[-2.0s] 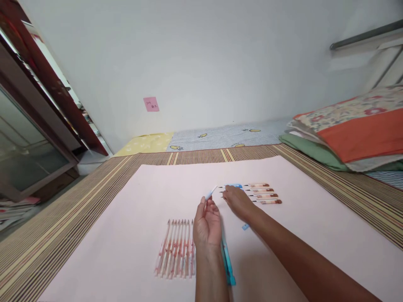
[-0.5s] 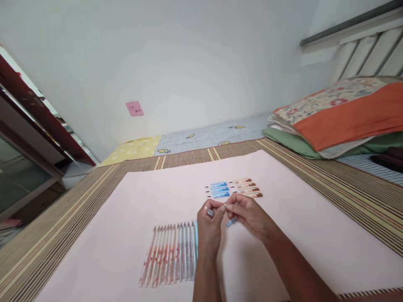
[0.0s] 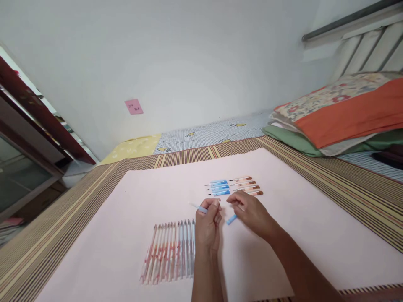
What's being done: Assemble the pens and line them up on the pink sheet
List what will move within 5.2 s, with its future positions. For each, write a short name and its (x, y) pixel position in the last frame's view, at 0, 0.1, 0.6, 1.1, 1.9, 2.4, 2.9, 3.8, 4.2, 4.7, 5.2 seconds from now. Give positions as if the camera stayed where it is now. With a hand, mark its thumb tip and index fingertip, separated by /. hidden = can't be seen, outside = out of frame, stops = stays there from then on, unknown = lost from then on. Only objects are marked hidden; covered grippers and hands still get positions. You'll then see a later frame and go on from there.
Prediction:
pale blue pen front section with refill: (202, 210) (200, 209) (195, 209) (194, 209) (195, 209) (206, 206) (215, 200) (219, 209) (230, 212) (233, 219) (239, 210)
blue pen upper barrel: (232, 219) (235, 217) (228, 203) (222, 204) (225, 202) (226, 200) (232, 193) (239, 201) (244, 196) (247, 195) (247, 191)
left hand: (218, 200)/(218, 204) (218, 201)/(217, 204) (211, 201)/(211, 201) (211, 199)/(210, 200) (214, 202)/(212, 201) (219, 200)/(214, 202) (212, 201)/(217, 204) (221, 208)/(226, 208) (230, 205)/(238, 215) (232, 204)/(242, 221) (240, 206)/(242, 213)
right hand: (234, 207)/(228, 205) (246, 213)/(235, 211) (232, 205)/(230, 206) (227, 207)/(225, 208) (231, 203)/(226, 203) (228, 203)/(226, 201) (239, 195)/(236, 193) (243, 203)/(241, 200) (241, 199)/(236, 198) (246, 198)/(241, 200) (243, 195)/(240, 199)

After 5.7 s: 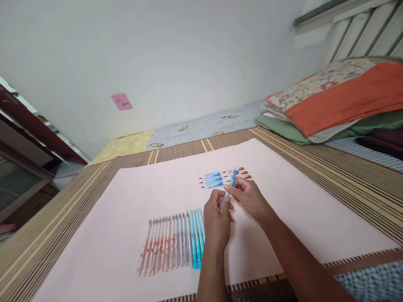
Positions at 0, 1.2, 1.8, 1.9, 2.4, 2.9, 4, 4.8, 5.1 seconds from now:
pale blue pen front section with refill: (226, 196) (225, 196) (222, 200) (222, 200) (229, 212) (231, 200) (211, 195) (211, 196) (203, 194)
blue pen upper barrel: (232, 180) (230, 180) (231, 183) (231, 183) (232, 182) (236, 181) (236, 181) (240, 178) (235, 185)
right hand: (223, 185)/(234, 193) (225, 190)/(225, 191) (220, 188)/(229, 198) (220, 188)/(228, 198) (229, 183)/(227, 189) (230, 185)/(235, 193) (227, 185)/(228, 183) (234, 177)/(234, 178) (227, 183)/(229, 183)

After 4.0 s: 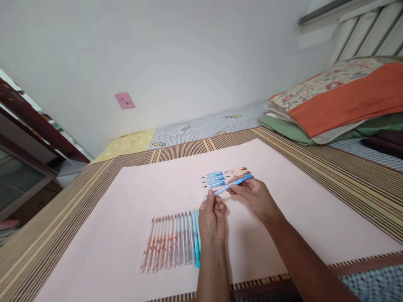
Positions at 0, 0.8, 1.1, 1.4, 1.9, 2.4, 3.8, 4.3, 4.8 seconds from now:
pale blue pen front section with refill: (214, 194) (214, 195) (206, 192) (197, 192) (203, 193) (212, 193) (235, 208) (233, 208) (208, 204)
blue pen upper barrel: (240, 180) (244, 177) (238, 184) (251, 182) hidden hidden hidden hidden hidden
left hand: (211, 187)/(214, 190) (213, 191)/(214, 192) (203, 192)/(205, 192) (193, 193)/(196, 193) (205, 189)/(204, 190) (216, 190)/(214, 189) (237, 198)/(240, 202) (234, 199)/(235, 201) (207, 187)/(213, 191)
right hand: (230, 184)/(231, 182) (238, 176)/(237, 177) (230, 182)/(232, 182) (243, 180)/(244, 181) (234, 178)/(230, 182) (227, 183)/(227, 184) (235, 182)/(230, 180) (227, 186)/(225, 186) (232, 183)/(228, 182)

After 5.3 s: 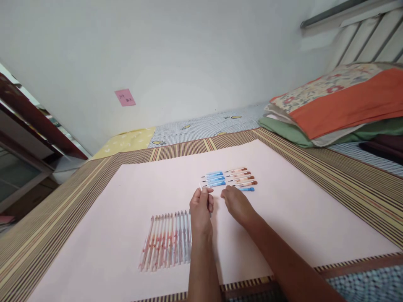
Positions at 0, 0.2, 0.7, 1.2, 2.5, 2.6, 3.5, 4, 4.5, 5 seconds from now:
pale blue pen front section with refill: (203, 195) (205, 195) (205, 194) (212, 196) (208, 196) (207, 196) (193, 197) (198, 197) (201, 198) (204, 197)
blue pen upper barrel: (247, 190) (247, 190) (247, 190) (247, 190) (245, 192) (244, 193) (232, 187) (222, 197) stops
left hand: (207, 186)/(211, 191) (208, 186)/(213, 192) (210, 186)/(214, 190) (225, 191)/(220, 189) (220, 191)/(219, 191) (219, 190)/(217, 191) (203, 189)/(203, 191) (208, 191)/(208, 192) (210, 192)/(212, 198) (211, 192)/(214, 194)
right hand: (227, 196)/(223, 199) (229, 199)/(224, 201) (226, 198)/(223, 202) (224, 186)/(225, 190) (246, 192)/(243, 191) (245, 192)/(244, 194) (232, 190)/(231, 189) (220, 200)/(218, 197) (220, 197)/(219, 196) (218, 196)/(217, 196)

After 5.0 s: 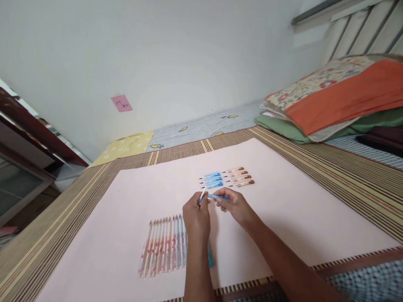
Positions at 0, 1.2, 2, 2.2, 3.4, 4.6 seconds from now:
pale blue pen front section with refill: (200, 200) (187, 200) (193, 200) (194, 200) (204, 195) (220, 200)
blue pen upper barrel: (218, 197) (205, 200) (210, 202) (211, 203) (228, 190) (229, 188)
left hand: (207, 194)/(210, 196) (198, 191)/(198, 195) (204, 192)/(203, 197) (205, 192)/(205, 197) (203, 191)/(213, 194) (223, 199)/(225, 205)
right hand: (214, 198)/(214, 198) (221, 207)/(215, 196) (231, 203)/(230, 200) (246, 197)/(244, 202) (224, 186)/(223, 187) (223, 196)/(220, 193)

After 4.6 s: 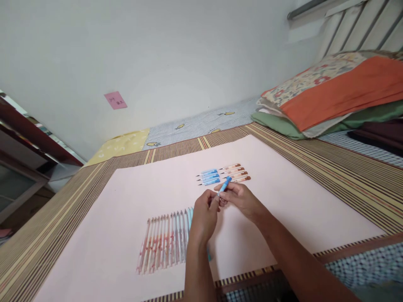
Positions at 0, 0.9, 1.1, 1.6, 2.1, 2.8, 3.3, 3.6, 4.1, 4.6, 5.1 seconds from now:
pale blue pen front section with refill: (217, 197) (219, 195) (217, 198) (218, 196) (223, 195) (215, 195) (213, 193) (213, 193) (209, 188) (204, 188) (201, 189)
blue pen upper barrel: (225, 185) (227, 182) (228, 182) (224, 177) (230, 178) (234, 176) (232, 176) (232, 175) (233, 176) (230, 179) (227, 181)
left hand: (220, 196)/(222, 202) (223, 193)/(224, 197) (223, 194)/(221, 195) (224, 192)/(218, 191) (229, 194)/(219, 191) (222, 191)/(217, 194) (219, 191)/(214, 193) (220, 191)/(214, 193) (214, 189)/(211, 188) (210, 186)/(209, 185) (206, 186)/(207, 189)
right hand: (219, 192)/(217, 190) (222, 189)/(219, 187) (220, 187)/(225, 192) (220, 188)/(222, 193) (222, 186)/(224, 191) (232, 176)/(227, 179) (226, 177)/(225, 180) (226, 179)/(223, 180) (223, 180)/(222, 182) (219, 180)/(221, 187) (217, 183)/(214, 184)

